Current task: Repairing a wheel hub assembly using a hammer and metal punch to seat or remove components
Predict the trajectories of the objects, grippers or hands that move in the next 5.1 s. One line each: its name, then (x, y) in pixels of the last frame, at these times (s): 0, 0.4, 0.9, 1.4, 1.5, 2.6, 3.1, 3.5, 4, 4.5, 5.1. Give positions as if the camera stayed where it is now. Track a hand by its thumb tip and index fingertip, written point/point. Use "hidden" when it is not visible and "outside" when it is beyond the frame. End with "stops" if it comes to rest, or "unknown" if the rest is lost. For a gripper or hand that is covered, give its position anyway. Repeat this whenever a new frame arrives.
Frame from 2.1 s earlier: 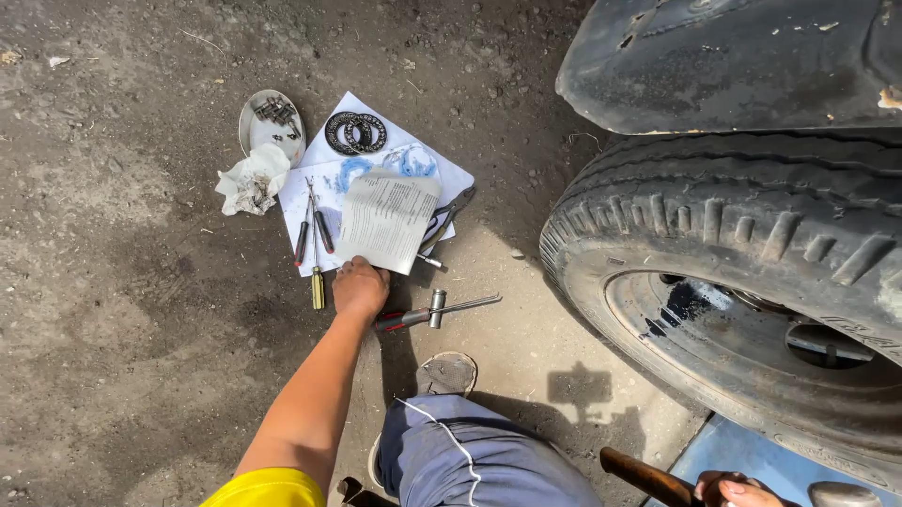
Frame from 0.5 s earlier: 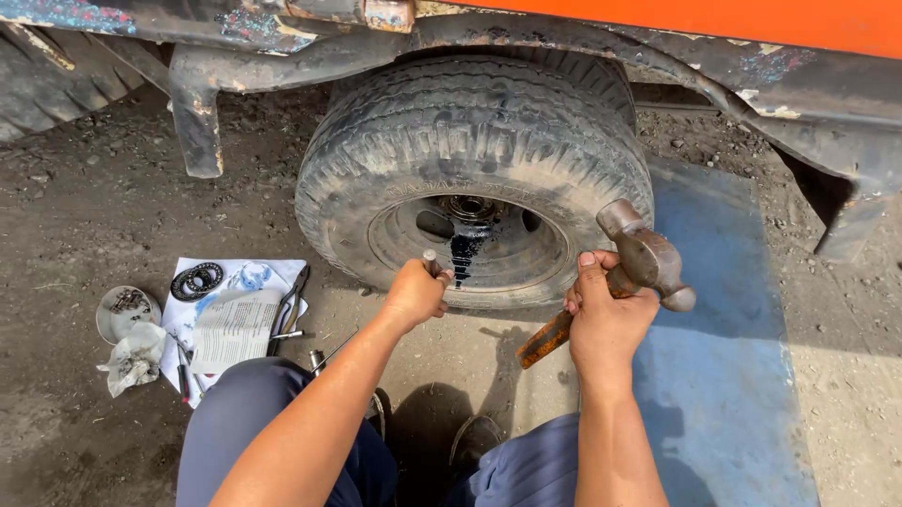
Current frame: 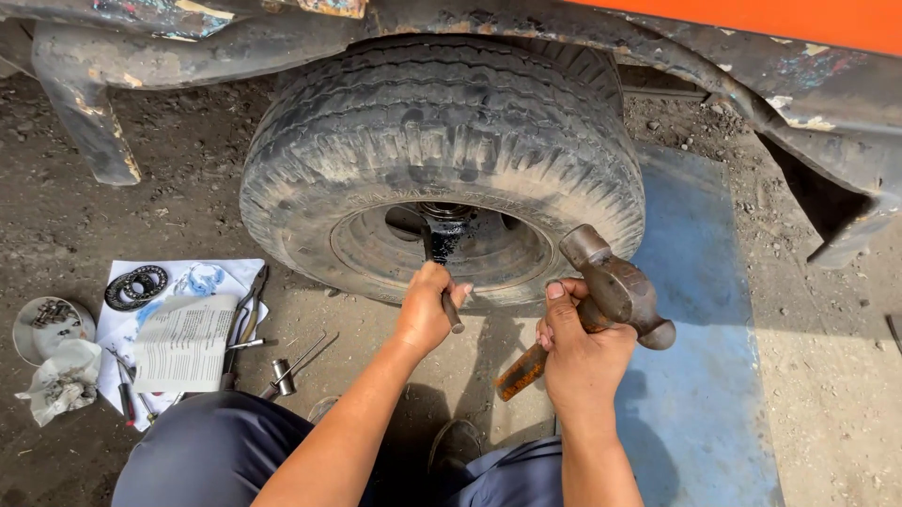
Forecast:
ball-peen hammer with wooden handle: (581, 321) (571, 313) (578, 318) (627, 346) (650, 355) (598, 352) (532, 354) (535, 353) (500, 303) (569, 318) (605, 349)
steel chisel punch: (440, 282) (447, 285) (417, 309) (432, 363) (431, 369) (445, 363) (418, 328) (311, 347) (224, 284) (281, 319) (442, 286)
left hand: (469, 288)/(451, 297) (461, 296)/(475, 271) (426, 320)/(423, 306) (400, 379)/(388, 386) (396, 385)/(384, 390) (441, 373)/(432, 359) (418, 346)/(426, 335) (324, 345)/(303, 335) (188, 280)/(191, 277) (288, 312)/(290, 309) (444, 264)/(456, 277)
right hand: (556, 283)/(552, 292) (548, 275)/(545, 284) (558, 279)/(552, 292) (599, 306)/(596, 314) (624, 308)/(624, 321) (570, 324)/(562, 330) (510, 346)/(519, 350) (499, 323)/(511, 317) (460, 303)/(476, 318) (540, 280)/(531, 305) (567, 321)/(597, 372)

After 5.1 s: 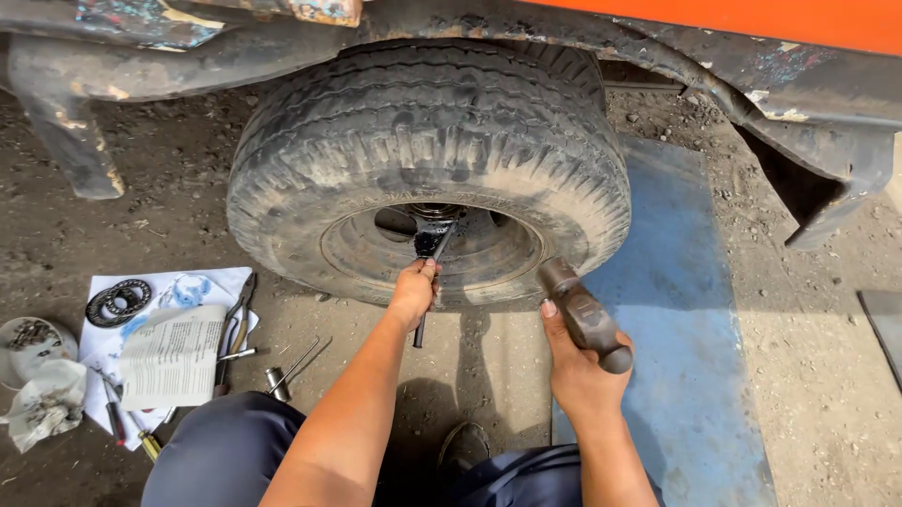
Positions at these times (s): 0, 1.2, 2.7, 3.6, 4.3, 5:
ball-peen hammer with wooden handle: (585, 331) (526, 381) (495, 398) (501, 408) (482, 414) (488, 389)
left hand: (430, 260)/(442, 272) (432, 228)/(438, 252) (435, 231)/(439, 257) (432, 231)/(429, 258) (436, 232)/(429, 255) (436, 237)/(433, 262)
right hand: (549, 307)/(578, 352) (473, 367)/(477, 365) (443, 373)/(448, 383) (462, 396)/(459, 395) (428, 399)/(431, 407) (441, 363)/(447, 372)

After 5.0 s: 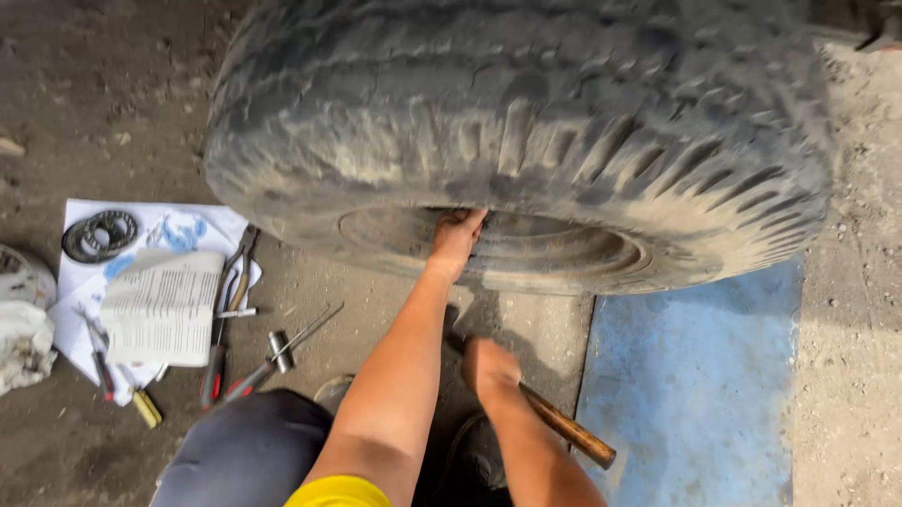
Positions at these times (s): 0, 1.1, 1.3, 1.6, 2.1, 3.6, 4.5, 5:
ball-peen hammer with wooden handle: (521, 394) (506, 401) (507, 402) (510, 398) (508, 409) (514, 404) (533, 408) (523, 415)
right hand: (471, 357)/(475, 364) (452, 371)/(457, 375) (457, 370)/(461, 373) (457, 372)/(462, 374) (459, 384)/(467, 389) (463, 400)/(467, 397) (500, 400)/(510, 385) (475, 407)/(476, 404)

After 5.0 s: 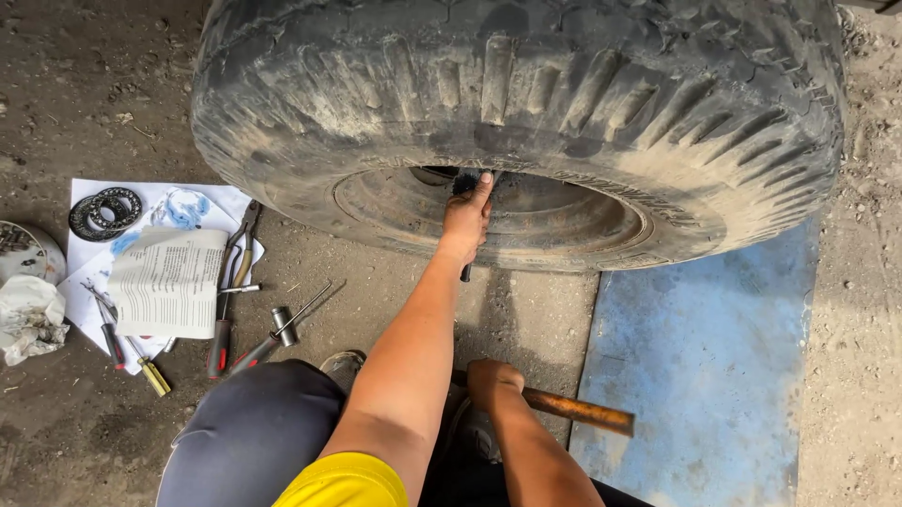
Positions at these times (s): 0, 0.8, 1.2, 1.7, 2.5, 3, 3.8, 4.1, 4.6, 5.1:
ball-peen hammer with wooden handle: (527, 397) (545, 394) (554, 378) (668, 503) (661, 384) (629, 313) (638, 325) (653, 318) (667, 331) (634, 347)
steel chisel punch: (474, 228) (470, 228) (472, 250) (443, 239) (517, 207) (541, 185) (527, 191) (533, 187) (515, 229) (498, 234)
left hand: (489, 171)/(488, 212) (482, 175)/(483, 213) (486, 208)/(485, 246) (448, 191)/(458, 217) (495, 181)/(493, 171) (513, 144)/(513, 149) (498, 143)/(507, 147) (499, 141)/(512, 146) (478, 176)/(500, 185) (467, 172)/(492, 179)
right hand: (480, 389)/(480, 386) (503, 371)/(502, 365) (497, 370)/(496, 364) (572, 473)/(568, 450) (627, 404)/(658, 424) (592, 309)/(599, 297) (602, 313)/(601, 357) (614, 303)/(608, 352) (630, 329)/(642, 328) (598, 349)/(617, 376)

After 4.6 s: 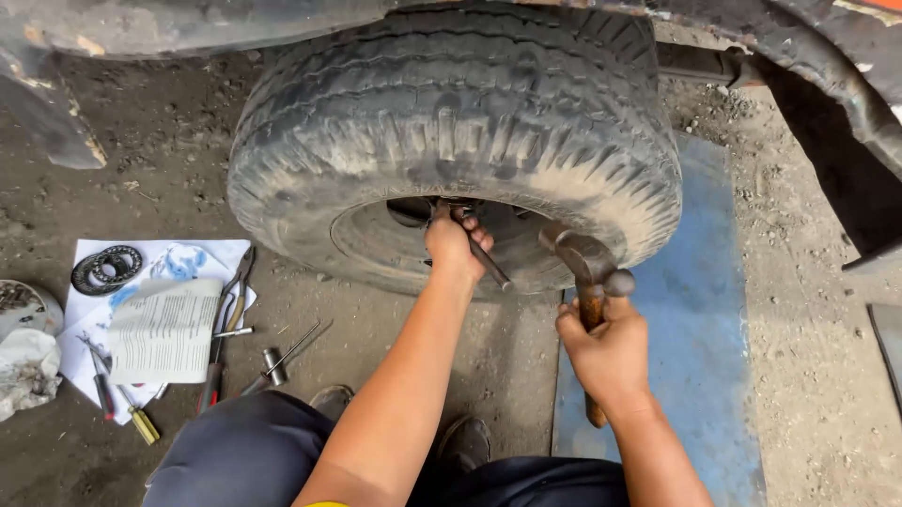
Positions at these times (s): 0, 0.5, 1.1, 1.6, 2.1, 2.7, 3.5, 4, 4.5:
ball-peen hammer with wooden handle: (592, 310) (565, 317) (561, 305) (575, 292) (545, 293) (551, 290) (634, 342) (557, 310) (657, 319)
steel chisel punch: (475, 248) (462, 254) (485, 210) (470, 215) (473, 206) (472, 202) (479, 203) (489, 209) (425, 286)
left hand: (443, 208)/(461, 213) (434, 205)/(454, 209) (448, 191)/(446, 191) (435, 206)/(435, 207) (407, 251)/(409, 254) (396, 248)/(399, 253) (408, 214)/(415, 221) (441, 183)/(451, 189) (437, 236)/(448, 257)
right hand: (565, 312)/(574, 311) (539, 322)/(554, 341) (538, 311)/(561, 333) (545, 293)/(551, 316) (522, 289)/(544, 316) (529, 291)/(531, 312) (591, 288)/(578, 320) (537, 303)/(542, 328) (608, 291)/(603, 321)

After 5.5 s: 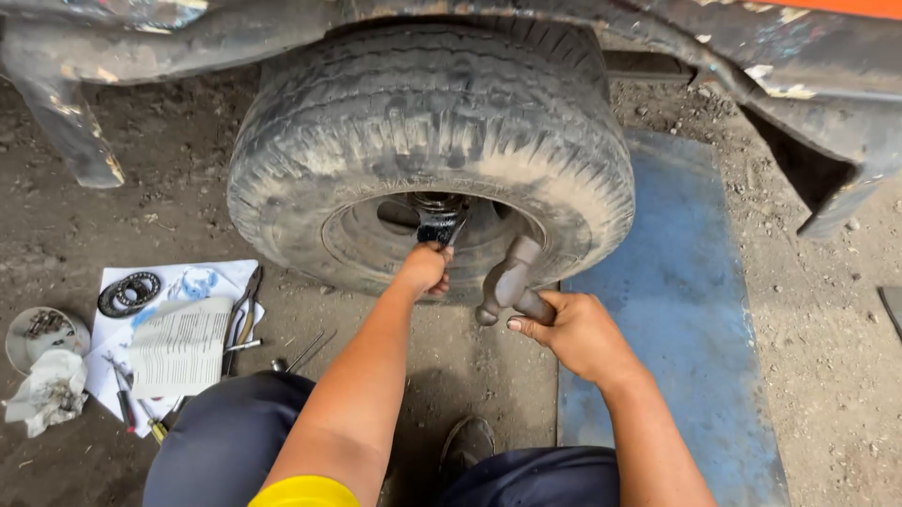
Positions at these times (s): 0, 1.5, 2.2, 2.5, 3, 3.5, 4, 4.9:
ball-peen hammer with wooden handle: (538, 307) (529, 360) (542, 354) (556, 361) (557, 359) (552, 360) (487, 355) (493, 381)
steel chisel punch: (444, 251) (414, 252) (429, 267) (425, 258) (418, 269) (424, 261) (425, 262) (422, 268)
left hand: (450, 250)/(450, 258) (431, 222)/(435, 239) (443, 256)/(443, 273) (435, 243)/(441, 258) (427, 228)/(438, 253) (437, 217)/(435, 242) (440, 215)/(437, 240) (442, 229)/(438, 252)
right hand: (518, 321)/(532, 326) (454, 365)/(436, 363) (442, 368)/(469, 362) (480, 366)/(492, 361) (501, 369)/(497, 373) (501, 367)/(492, 366) (449, 348)/(450, 356) (455, 368)/(457, 375)

